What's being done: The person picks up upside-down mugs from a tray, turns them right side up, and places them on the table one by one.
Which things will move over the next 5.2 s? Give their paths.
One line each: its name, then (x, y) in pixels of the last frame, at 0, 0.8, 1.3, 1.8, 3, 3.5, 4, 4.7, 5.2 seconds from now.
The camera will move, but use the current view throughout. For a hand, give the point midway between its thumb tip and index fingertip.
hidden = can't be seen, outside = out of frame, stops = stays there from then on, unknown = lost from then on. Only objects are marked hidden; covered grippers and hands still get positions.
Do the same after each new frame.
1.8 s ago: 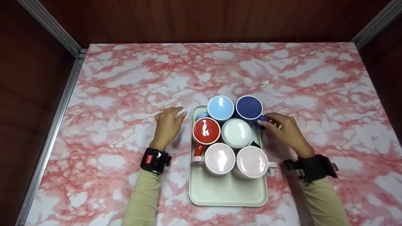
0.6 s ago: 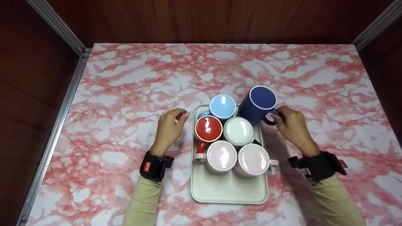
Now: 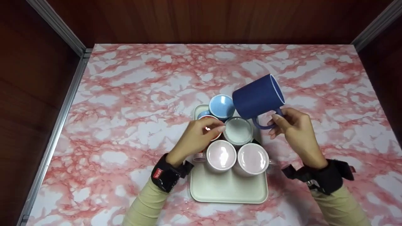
dark blue mug: (258, 97) (244, 106) (225, 99) (181, 84) (179, 91) stops
left hand: (227, 125) (242, 126) (224, 121) (189, 102) (187, 102) (185, 102) (185, 99) (206, 112) (205, 111)
right hand: (274, 115) (255, 128) (260, 120) (290, 112) (296, 114) (295, 116) (293, 118) stops

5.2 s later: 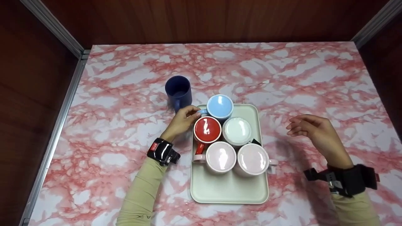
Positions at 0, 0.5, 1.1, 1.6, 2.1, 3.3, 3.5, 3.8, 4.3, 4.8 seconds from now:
light blue mug: (220, 108) (219, 108) (221, 105) (223, 92) (236, 96) (257, 113) (256, 112) (258, 112) (260, 110) (267, 96)
left hand: (204, 111) (205, 110) (208, 106) (208, 94) (218, 103) (239, 130) (240, 133) (241, 137) (242, 136) (219, 119)
right hand: (295, 119) (295, 119) (297, 117) (294, 116) (271, 132) (250, 137) (253, 138) (257, 139) (262, 138) (273, 125)

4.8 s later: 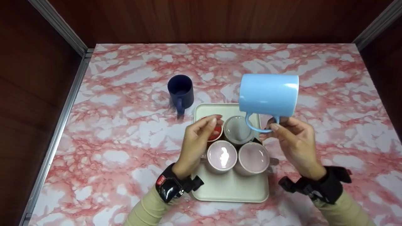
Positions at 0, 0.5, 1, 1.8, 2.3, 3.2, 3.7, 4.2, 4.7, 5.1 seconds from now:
light blue mug: (269, 95) (266, 72) (247, 73) (226, 81) (218, 83) (211, 86) stops
left hand: (221, 117) (192, 112) (183, 119) (181, 125) (181, 126) (182, 126) (183, 127) stops
right hand: (274, 123) (275, 97) (256, 89) (235, 92) (228, 95) (222, 100) (218, 100) (225, 97) (241, 97) (254, 112)

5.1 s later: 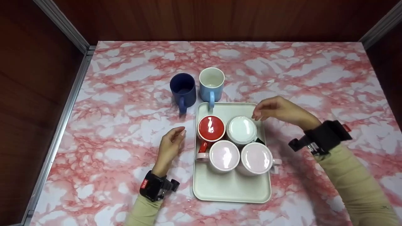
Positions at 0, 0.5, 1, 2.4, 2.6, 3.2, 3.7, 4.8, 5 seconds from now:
white ribbed mug with black handle: (241, 130) (241, 130) (241, 130) (245, 130) (245, 129) (250, 124) (255, 113) (239, 105) (238, 103)
left hand: (188, 128) (186, 127) (184, 128) (173, 132) (174, 129) (180, 124) (187, 124) (229, 132) (231, 130)
right hand: (258, 112) (263, 131) (262, 140) (264, 134) (264, 134) (270, 130) (275, 125) (255, 129) (251, 128)

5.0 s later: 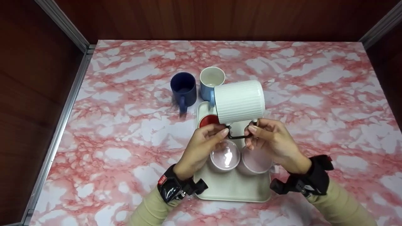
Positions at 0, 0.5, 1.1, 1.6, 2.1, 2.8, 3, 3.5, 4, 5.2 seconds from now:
white ribbed mug with black handle: (239, 102) (237, 103) (234, 102) (236, 94) (236, 75) (242, 66) (243, 67) (242, 71) (239, 78) (241, 81)
left hand: (231, 129) (229, 127) (228, 126) (228, 119) (233, 97) (246, 82) (249, 82) (245, 85) (241, 89) (243, 84)
right hand: (251, 128) (247, 129) (242, 127) (250, 125) (272, 110) (281, 108) (281, 108) (283, 109) stops

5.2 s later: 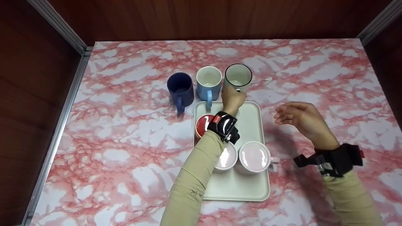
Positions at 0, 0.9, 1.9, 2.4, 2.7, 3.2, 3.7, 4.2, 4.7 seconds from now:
red mug: (203, 126) (203, 126) (203, 126) (203, 126) (203, 126) (203, 126) (208, 133) (208, 131) (208, 129)
left hand: (239, 83) (245, 83) (215, 103) (202, 125) (202, 137) (207, 146) (204, 142) (202, 136) (202, 133)
right hand: (282, 108) (282, 108) (280, 116) (280, 117) (280, 118) stops

